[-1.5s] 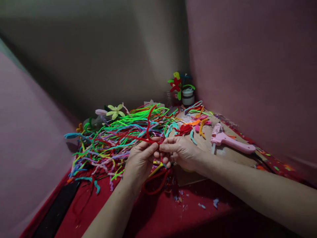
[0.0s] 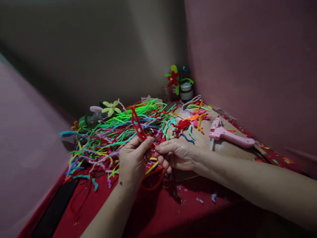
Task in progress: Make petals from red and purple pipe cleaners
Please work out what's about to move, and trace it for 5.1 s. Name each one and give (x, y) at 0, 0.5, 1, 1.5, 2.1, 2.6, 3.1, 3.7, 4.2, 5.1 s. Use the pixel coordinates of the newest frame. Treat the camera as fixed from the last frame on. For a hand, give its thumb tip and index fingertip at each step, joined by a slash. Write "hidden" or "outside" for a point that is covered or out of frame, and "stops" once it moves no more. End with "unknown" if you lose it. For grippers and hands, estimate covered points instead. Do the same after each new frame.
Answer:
red pipe cleaner: (142, 135) (143, 135) (148, 136) (159, 132) (156, 135) (157, 137) (155, 142) (152, 144) (154, 144) (154, 147)
left hand: (154, 140)/(152, 142) (152, 139)/(148, 143) (157, 141)/(153, 145) (168, 147)/(169, 150) (153, 137)/(154, 139) (156, 143)/(157, 141) (154, 152)/(154, 154) (152, 146)/(149, 141) (157, 148)/(152, 157) (153, 150)/(151, 156)
right hand: (155, 150)/(156, 156) (155, 150)/(157, 154) (157, 150)/(157, 156) (159, 137)/(158, 140) (158, 143)/(159, 145) (160, 145)/(162, 146) (158, 152)/(162, 157) (158, 145)/(158, 151) (159, 150)/(161, 159) (157, 145)/(150, 142)

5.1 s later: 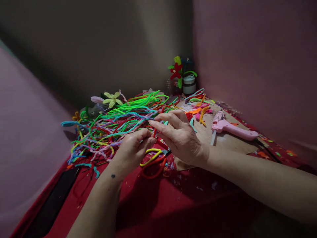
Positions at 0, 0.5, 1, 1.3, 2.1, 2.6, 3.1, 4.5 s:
red pipe cleaner: (156, 136) (156, 138) (157, 140) (158, 140) (161, 134) (165, 131) (166, 132) (163, 130)
left hand: (154, 139)/(152, 145) (155, 137)/(154, 142) (157, 135)/(155, 139) (158, 136)/(157, 139) (161, 134)/(158, 136) (172, 142)/(163, 144) (169, 148)/(165, 151) (165, 140)/(165, 142)
right hand: (158, 133)/(151, 130) (158, 142)/(157, 146) (159, 141)/(159, 146) (158, 144)/(159, 148) (159, 139)/(163, 140) (160, 131)/(166, 134) (162, 128)/(166, 129) (162, 133)/(167, 135)

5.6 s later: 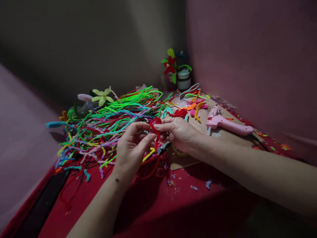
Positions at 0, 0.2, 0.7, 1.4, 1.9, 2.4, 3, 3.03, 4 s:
red pipe cleaner: (156, 127) (156, 129) (155, 130) (156, 131) (156, 130) (156, 132) (156, 129) (156, 129) (148, 126)
left hand: (156, 137)/(151, 132) (159, 136)/(150, 129) (158, 141)/(157, 145) (156, 151)/(157, 146) (158, 135)/(156, 139) (156, 136)/(157, 139) (156, 135)/(154, 138) (156, 134)/(153, 138) (154, 134)/(151, 130)
right hand: (154, 128)/(161, 129) (154, 127)/(159, 127) (153, 129)/(161, 129) (153, 128)/(160, 130) (152, 131)/(158, 134) (153, 128)/(156, 131) (156, 135)/(155, 131) (156, 135)/(155, 131) (154, 129)/(155, 132)

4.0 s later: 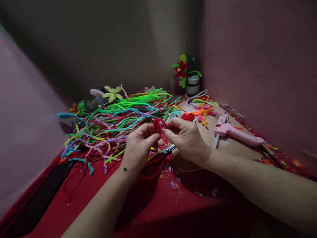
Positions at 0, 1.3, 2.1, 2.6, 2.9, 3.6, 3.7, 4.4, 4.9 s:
red pipe cleaner: (158, 126) (169, 134) (159, 125) (158, 131) (158, 132) (157, 132) (160, 131) (154, 132) (152, 133)
left hand: (164, 135)/(161, 130) (162, 146)/(160, 149) (163, 137)/(160, 133) (162, 134)/(161, 132) (161, 134)/(160, 136) (160, 133)/(158, 131) (160, 133)/(158, 133) (151, 133)/(151, 140) (152, 136)/(152, 143)
right hand: (164, 130)/(165, 132) (162, 125)/(163, 128) (162, 132)/(165, 137) (165, 139)/(164, 148) (165, 139)/(164, 147) (161, 140)/(159, 147) (161, 141)/(159, 147) (153, 146)/(155, 149) (150, 145)/(154, 148)

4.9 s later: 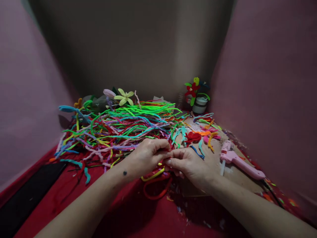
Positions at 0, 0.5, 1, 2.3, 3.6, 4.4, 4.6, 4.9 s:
red pipe cleaner: (168, 151) (173, 149) (174, 151) (177, 146) (179, 144) (177, 146) stops
left hand: (169, 154)/(167, 161) (173, 148)/(173, 149) (176, 148)/(175, 151) (174, 146)/(173, 148) (180, 152)/(177, 153) (178, 150)/(176, 149) (178, 151)/(176, 152) (179, 153)/(177, 153)
right hand: (166, 163)/(168, 167) (170, 159)/(175, 164) (172, 159)/(173, 165) (175, 155)/(182, 161) (181, 148)/(179, 149) (182, 150)/(178, 150) (183, 148)/(178, 150) (183, 150)/(180, 152)

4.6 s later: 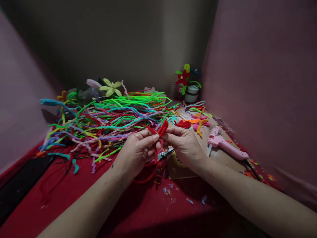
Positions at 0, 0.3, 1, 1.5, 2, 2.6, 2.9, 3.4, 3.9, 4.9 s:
left hand: (160, 137)/(160, 138) (161, 139)/(160, 139) (162, 137)/(161, 140) (162, 137)/(160, 142) (163, 138)/(162, 142) (163, 141)/(159, 141) (162, 142)/(160, 142) (163, 138)/(160, 143) (164, 140)/(162, 145) (161, 139)/(158, 144)
right hand: (164, 133)/(161, 136) (163, 135)/(163, 138) (163, 135)/(162, 137) (164, 135)/(164, 135) (163, 136)/(164, 138) (162, 141)/(165, 143) (162, 142)/(164, 144) (161, 140)/(163, 142) (165, 131)/(166, 137) (163, 137)/(161, 129)

